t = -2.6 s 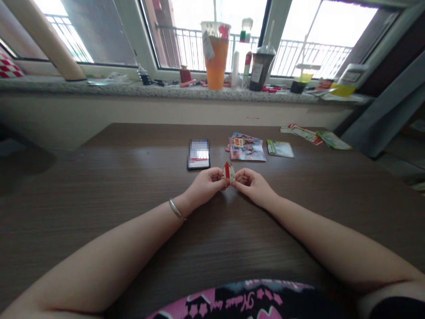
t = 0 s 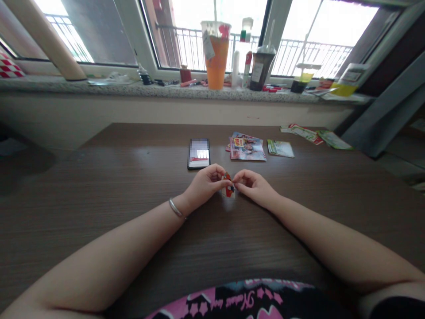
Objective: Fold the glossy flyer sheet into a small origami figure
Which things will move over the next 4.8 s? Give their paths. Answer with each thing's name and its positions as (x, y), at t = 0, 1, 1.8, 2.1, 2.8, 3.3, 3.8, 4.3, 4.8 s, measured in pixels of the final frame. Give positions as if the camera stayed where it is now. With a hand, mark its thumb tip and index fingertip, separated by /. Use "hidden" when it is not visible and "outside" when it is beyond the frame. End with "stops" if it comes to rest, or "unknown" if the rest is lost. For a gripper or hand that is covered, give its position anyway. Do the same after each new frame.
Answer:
folded red and cream flyer paper: (229, 186) (232, 189) (230, 195) (231, 193) (228, 185) (226, 183) (228, 180) (230, 186) (229, 187)
left hand: (234, 183)/(225, 179) (237, 189)/(232, 183) (238, 192)/(233, 191) (237, 193)/(234, 193) (237, 185)/(231, 189) (237, 181)/(228, 188) (237, 182)/(231, 188) (239, 186)/(234, 189) (238, 185)/(230, 191)

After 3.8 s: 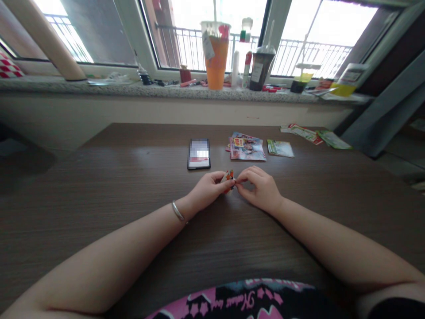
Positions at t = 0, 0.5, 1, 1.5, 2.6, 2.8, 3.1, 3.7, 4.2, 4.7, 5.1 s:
left hand: (237, 182)/(231, 188) (239, 187)/(234, 189) (238, 185)/(231, 191) (237, 183)/(228, 191) (237, 181)/(233, 185) (238, 181)/(232, 186) (239, 181)/(230, 187) (236, 179)/(229, 185) (234, 178)/(229, 183) (234, 174)/(229, 181) (234, 175)/(231, 177)
right hand: (239, 184)/(238, 186) (240, 182)/(237, 182) (239, 182)/(239, 184) (239, 183)/(237, 185) (238, 183)/(236, 182) (239, 182)/(238, 183) (237, 183)/(237, 186) (236, 184)/(235, 187) (233, 181)/(236, 184) stops

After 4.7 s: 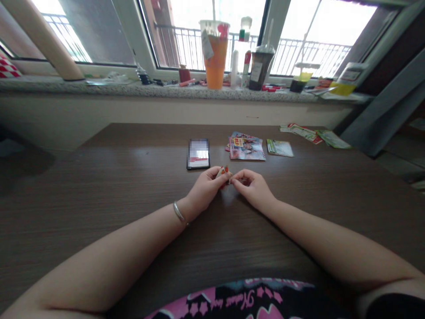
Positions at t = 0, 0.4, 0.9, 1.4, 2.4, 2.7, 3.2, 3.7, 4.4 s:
folded red and cream flyer paper: (224, 175) (228, 175) (232, 175) (235, 179) (233, 173) (233, 172) (233, 171) (232, 173) (233, 177)
left hand: (233, 175)/(229, 181) (233, 176)/(231, 177) (235, 177)/(231, 177) (235, 179)/(234, 180) (235, 181)/(233, 175) (232, 174)/(229, 179) (227, 169)/(224, 174) (229, 172)/(226, 175) (232, 177)/(230, 180)
right hand: (231, 181)/(233, 184) (229, 181)/(232, 183) (232, 179)/(238, 178) (238, 174)/(239, 178) (234, 177)/(235, 178) (234, 176)/(236, 177) (241, 168)/(247, 172) (234, 175)/(236, 177) (235, 177)/(235, 180)

